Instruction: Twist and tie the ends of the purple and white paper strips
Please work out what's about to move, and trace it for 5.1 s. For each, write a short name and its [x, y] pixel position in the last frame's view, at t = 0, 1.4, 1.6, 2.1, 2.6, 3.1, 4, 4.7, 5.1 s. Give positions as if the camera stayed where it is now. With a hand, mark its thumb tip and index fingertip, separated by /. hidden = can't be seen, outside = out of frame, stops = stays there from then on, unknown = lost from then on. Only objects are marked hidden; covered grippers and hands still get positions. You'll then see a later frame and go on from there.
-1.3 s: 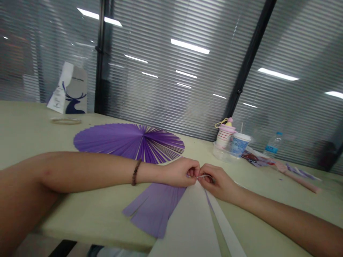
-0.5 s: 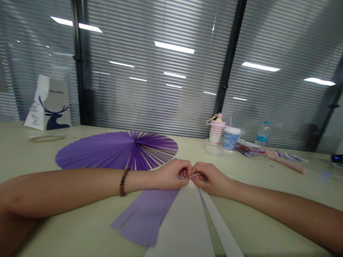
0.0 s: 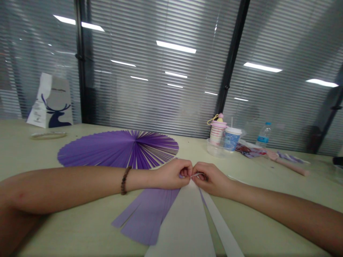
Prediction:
bundle of purple and white paper strips: [175, 216] [165, 227] [168, 226] [171, 221] [177, 217] [182, 218] [180, 214] stops
left hand: [187, 178]/[190, 179] [173, 184]/[176, 183] [177, 183]/[180, 181] [182, 181]/[186, 177] [192, 176]/[194, 173] [199, 177]/[199, 173] [198, 174]/[196, 172] [196, 176]/[196, 175] [198, 175]/[197, 171]
right hand: [196, 179]/[193, 180] [181, 183]/[180, 185] [184, 182]/[182, 183] [190, 181]/[187, 181] [199, 176]/[197, 177] [204, 175]/[201, 175] [203, 172]/[200, 173] [202, 176]/[200, 178] [203, 173]/[200, 174]

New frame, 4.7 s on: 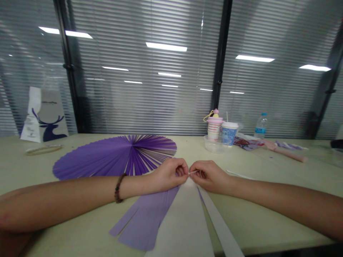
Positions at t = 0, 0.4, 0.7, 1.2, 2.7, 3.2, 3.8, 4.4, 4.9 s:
left hand: [188, 176]/[188, 176] [189, 175]/[189, 171] [191, 174]/[188, 169] [192, 175]/[190, 170] [190, 173]/[190, 173] stops
right hand: [194, 175]/[192, 178] [195, 172]/[193, 174] [195, 171]/[193, 174] [195, 173]/[192, 175] [195, 172]/[194, 174] [194, 172]/[192, 173] [194, 175]/[193, 175] [194, 172]/[193, 172] [191, 171]/[191, 171]

